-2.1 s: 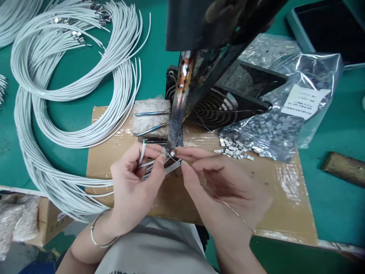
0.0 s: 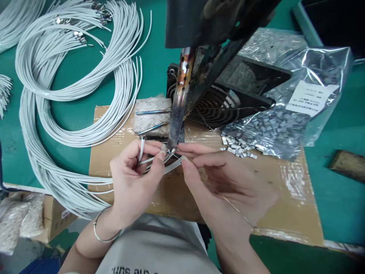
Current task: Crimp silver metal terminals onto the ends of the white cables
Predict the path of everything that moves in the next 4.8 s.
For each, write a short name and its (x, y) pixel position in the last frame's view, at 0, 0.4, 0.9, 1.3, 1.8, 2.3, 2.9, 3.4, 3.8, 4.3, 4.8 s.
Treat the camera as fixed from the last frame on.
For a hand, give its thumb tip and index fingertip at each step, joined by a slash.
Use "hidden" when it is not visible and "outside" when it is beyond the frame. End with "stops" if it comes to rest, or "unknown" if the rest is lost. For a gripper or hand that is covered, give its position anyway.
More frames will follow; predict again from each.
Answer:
thin solder wire: (222, 197) (222, 197) (221, 196) (220, 196) (218, 193) (216, 192) (215, 193) (216, 193) (215, 193) (213, 192) (212, 191)
right hand: (182, 162)/(185, 170) (181, 160)/(185, 167) (182, 161)/(184, 168) (181, 161)/(185, 167) (181, 159)/(183, 166) (180, 160)/(182, 166) (179, 160)/(181, 166) (181, 160)/(182, 166) (180, 160)/(180, 163) stops

